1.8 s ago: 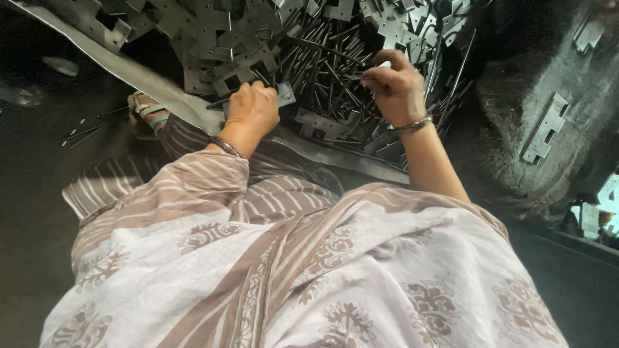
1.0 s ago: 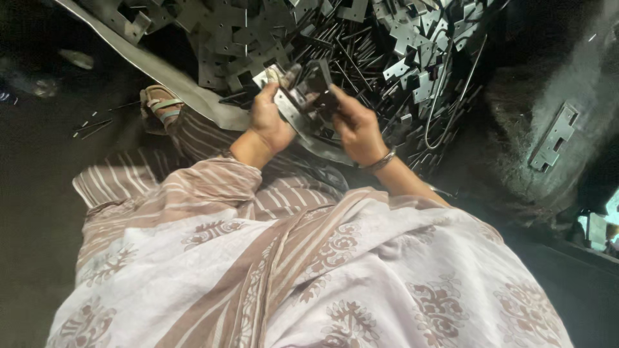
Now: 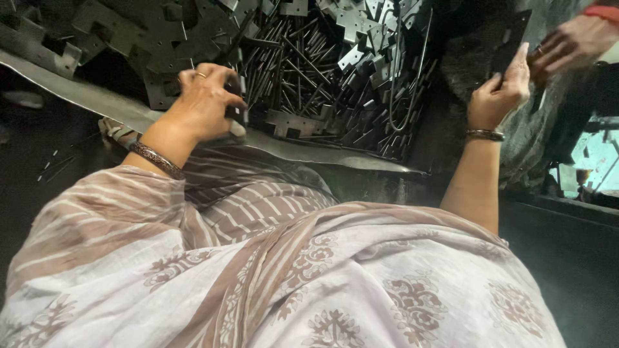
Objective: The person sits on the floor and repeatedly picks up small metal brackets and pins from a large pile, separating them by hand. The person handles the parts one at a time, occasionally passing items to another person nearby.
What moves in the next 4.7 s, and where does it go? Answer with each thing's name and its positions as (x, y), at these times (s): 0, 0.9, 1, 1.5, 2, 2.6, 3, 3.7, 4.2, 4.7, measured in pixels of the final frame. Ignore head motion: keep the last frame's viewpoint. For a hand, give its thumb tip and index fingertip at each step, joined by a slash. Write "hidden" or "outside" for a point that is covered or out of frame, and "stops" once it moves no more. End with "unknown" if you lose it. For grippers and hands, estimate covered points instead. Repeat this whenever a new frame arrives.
notched metal hinge leaf: (510, 43) (510, 71) (510, 71) hidden hidden hidden hidden hidden hidden hidden
notched metal hinge leaf: (514, 45) (517, 74) (517, 74) hidden hidden hidden hidden hidden hidden hidden
notched metal hinge leaf: (239, 102) (243, 111) (244, 108) (126, 71) (251, 104) (406, 64) (551, 69) (525, 93) hidden hidden
notched metal hinge leaf: hidden (392, 60) (394, 64) (370, 71) (261, 107) (418, 65) (556, 72) (532, 95) hidden hidden
notched metal hinge leaf: hidden hidden hidden hidden hidden (161, 26) (173, 34) (270, 56) (264, 56) (264, 56)
left hand: (237, 135)/(240, 113) (246, 124)/(234, 120) (239, 117)/(233, 111) (117, 43)/(127, 40) (250, 80)/(267, 85) (179, 67)/(148, 58) (187, 69)/(153, 47) (276, 102)/(238, 67) (263, 90)/(237, 77) (261, 101)/(247, 89)
right hand: (504, 75)/(529, 40) (381, 78)/(389, 76) (387, 81)/(390, 78) (395, 36)/(384, 42) (267, 130)/(251, 90) (420, 86)/(420, 58) (550, 87)/(596, 59) (309, 135)/(305, 118) (355, 97)/(354, 92) (323, 72)/(320, 49)

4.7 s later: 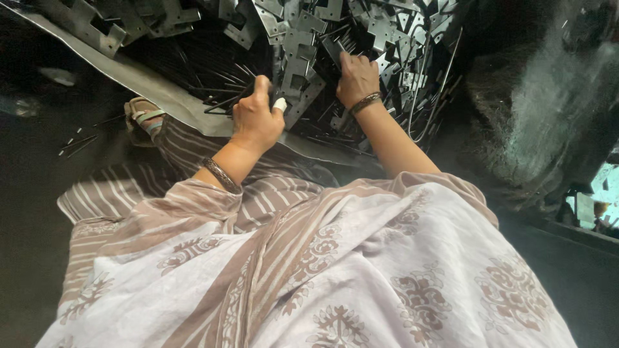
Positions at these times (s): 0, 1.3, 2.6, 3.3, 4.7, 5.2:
notched metal hinge leaf: hidden (265, 55) (298, 108) (541, 89) hidden hidden
notched metal hinge leaf: (336, 52) (374, 89) (308, 117) (546, 91) hidden hidden
notched metal hinge leaf: hidden hidden (235, 74) (242, 78) (234, 76) (260, 104)
notched metal hinge leaf: hidden hidden hidden hidden (383, 103) (331, 92)
left hand: (281, 101)/(268, 88) (268, 73)/(260, 61) (304, 91)/(327, 102) (216, 75)/(222, 67) (222, 86)/(229, 80) (277, 108)/(281, 75)
right hand: (343, 80)/(343, 57) (366, 92)/(369, 82) (315, 144)/(305, 108) (538, 111)/(560, 77) (413, 67)/(408, 69) (343, 99)/(336, 72)

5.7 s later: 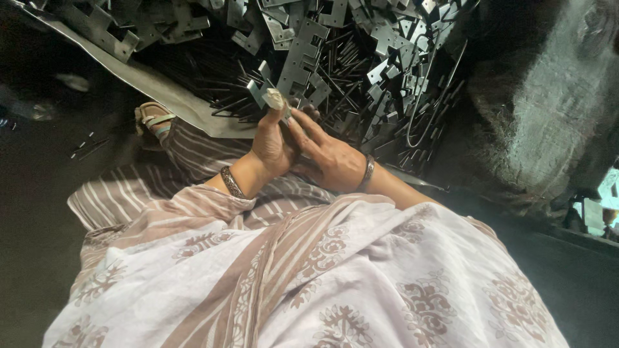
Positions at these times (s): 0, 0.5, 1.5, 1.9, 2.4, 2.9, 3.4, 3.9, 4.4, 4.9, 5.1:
notched metal hinge leaf: (282, 114) (556, 84) (528, 105) (528, 105) (528, 105) hidden hidden hidden hidden hidden hidden
notched metal hinge leaf: (292, 124) (561, 86) (535, 109) (535, 109) (535, 109) hidden hidden hidden hidden hidden hidden
notched metal hinge leaf: (259, 85) (258, 83) (211, 78) (228, 64) (224, 104) (197, 85) (280, 110) (573, 89) (535, 118) stops
notched metal hinge leaf: hidden hidden hidden (374, 123) (414, 95) (409, 96) (291, 120) (579, 91) (542, 121) stops
notched metal hinge leaf: (303, 55) (303, 55) (303, 55) (303, 55) (303, 55) (303, 55) (303, 55) (303, 55) (283, 75) (240, 76) (243, 68)
notched metal hinge leaf: hidden hidden hidden hidden hidden (338, 108) (338, 108) (338, 108) (340, 102) (366, 95) (397, 92)
left hand: (282, 103)/(302, 108) (268, 98)/(250, 78) (210, 105)/(214, 57) (219, 77)/(226, 64) (232, 106)/(239, 100) (218, 74)/(215, 69) (282, 101)/(302, 108) (294, 97)/(275, 73) (273, 100)/(264, 81) (252, 80)/(264, 65) (259, 67)/(263, 64)
right hand: (307, 163)/(293, 119) (543, 105)/(585, 69) (380, 141)/(372, 140) (383, 122)/(375, 115) (409, 97)/(422, 86) (421, 85)/(416, 78) (293, 147)/(279, 107) (552, 108)/(600, 82) (341, 114)/(357, 83) (368, 109)/(370, 97) (399, 92)/(404, 79)

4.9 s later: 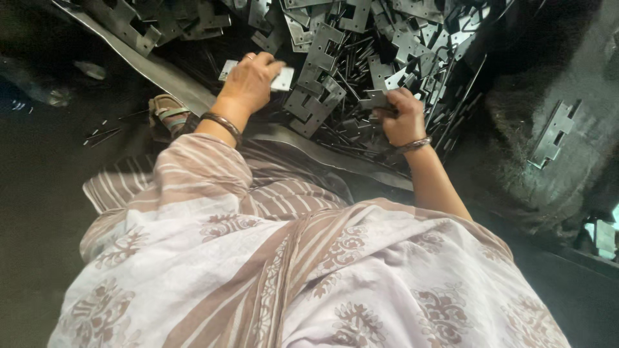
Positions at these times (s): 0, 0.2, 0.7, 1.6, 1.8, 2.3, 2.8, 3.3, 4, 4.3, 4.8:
notched metal hinge leaf: (256, 74) (260, 66) (309, 97) (552, 137) (552, 137) hidden hidden hidden hidden hidden hidden
notched metal hinge leaf: (379, 100) (410, 99) (321, 98) (559, 142) (559, 142) hidden hidden hidden hidden hidden hidden
notched metal hinge leaf: hidden hidden hidden (324, 117) (319, 95) (286, 105) (247, 98) (276, 94) (594, 110) (547, 127) (547, 127)
notched metal hinge leaf: hidden hidden hidden hidden hidden hidden (458, 102) (359, 94) (600, 112) (555, 130) (555, 130)
notched metal hinge leaf: hidden hidden (322, 60) (322, 60) (322, 60) (322, 60) (322, 60) (322, 60) (322, 60) (321, 65) (265, 62)
thin metal pin: hidden hidden hidden hidden hidden hidden (272, 94) (292, 103) hidden hidden hidden
left hand: (266, 78)/(278, 64) (273, 65)/(278, 62) (298, 77)/(319, 74) (318, 146)/(318, 122) (319, 99)/(323, 97) (288, 120)/(274, 106) (246, 104)/(246, 95) (278, 75)/(295, 68) (300, 83)/(283, 67) (309, 76)/(305, 65) (265, 89)/(266, 47)
right hand: (379, 113)/(382, 101) (411, 98)/(417, 86) (323, 130)/(336, 82) (451, 119)/(472, 91) (365, 139)/(353, 120) (374, 139)/(369, 127) (470, 110)/(453, 79) (354, 110)/(368, 74) (573, 140)/(614, 109) (463, 96)/(478, 79) (392, 108)/(393, 94)

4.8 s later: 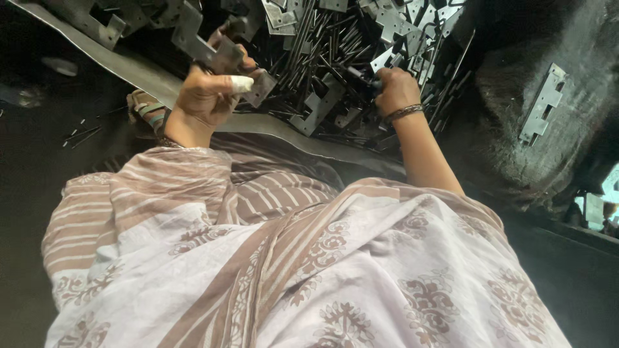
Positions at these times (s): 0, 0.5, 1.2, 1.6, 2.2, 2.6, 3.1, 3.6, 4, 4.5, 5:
notched metal hinge leaf: (221, 56) (258, 36) (203, 47) (174, 20) (247, 86) (301, 84) (521, 81) (543, 135) (543, 135) hidden hidden
notched metal hinge leaf: (366, 81) (359, 71) (367, 72) (349, 66) (308, 53) (321, 78) (530, 86) (549, 141) (549, 141) hidden hidden
notched metal hinge leaf: hidden hidden hidden hidden hidden hidden (302, 96) (274, 78) (188, 10) (256, 64) (195, 38)
notched metal hinge leaf: hidden hidden hidden hidden hidden hidden hidden hidden hidden (361, 77) (397, 88)
left hand: (240, 81)/(238, 35) (257, 48)/(253, 43) (228, 48)/(229, 44) (214, 13)/outside (279, 42)/(289, 36) (302, 84)/(309, 64) (290, 131)/(300, 73) (248, 100)/(265, 85) (172, 32)/outside (247, 78)/(241, 66) (209, 41)/(199, 39)
right hand: (379, 91)/(379, 77) (380, 86)/(378, 76) (390, 70)/(397, 62) (360, 39)/(368, 22) (329, 46)/outside (343, 97)/(333, 56) (504, 93)/(536, 77) (454, 92)/(466, 73) (377, 94)/(395, 86) (371, 84)/(373, 75) (432, 63)/(427, 63)

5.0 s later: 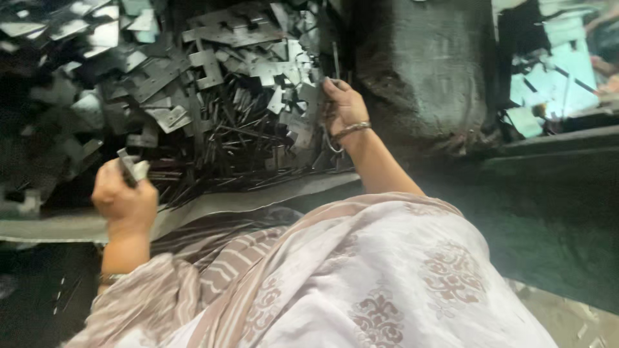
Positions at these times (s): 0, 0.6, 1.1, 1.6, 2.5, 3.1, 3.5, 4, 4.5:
notched metal hinge leaf: (129, 166) (190, 172) (274, 105) (438, 67) (440, 79) stops
notched metal hinge leaf: (309, 116) (234, 122) (285, 101) (446, 68) (449, 79) stops
notched metal hinge leaf: hidden hidden hidden hidden (168, 196) (105, 182) (89, 164) (129, 171) (133, 164)
long hooked metal wire: (329, 112) (329, 112) (329, 112) (329, 112) (339, 98) (344, 90) (332, 76) (305, 146) (341, 116)
left hand: (144, 159)/(135, 162) (192, 158)/(190, 146) (218, 144)/(187, 110) (174, 140)/(165, 113) (170, 201)/(158, 191) (94, 197)/(74, 187) (107, 190)/(70, 176) (123, 193)/(107, 177) (130, 192)/(118, 173)
right hand: (327, 83)/(324, 84) (250, 129)/(237, 92) (291, 112)/(285, 89) (427, 83)/(441, 60) (315, 121)/(333, 79) (331, 91)/(355, 92) (328, 77)/(337, 75) (304, 147)/(325, 123) (337, 115)/(355, 108)

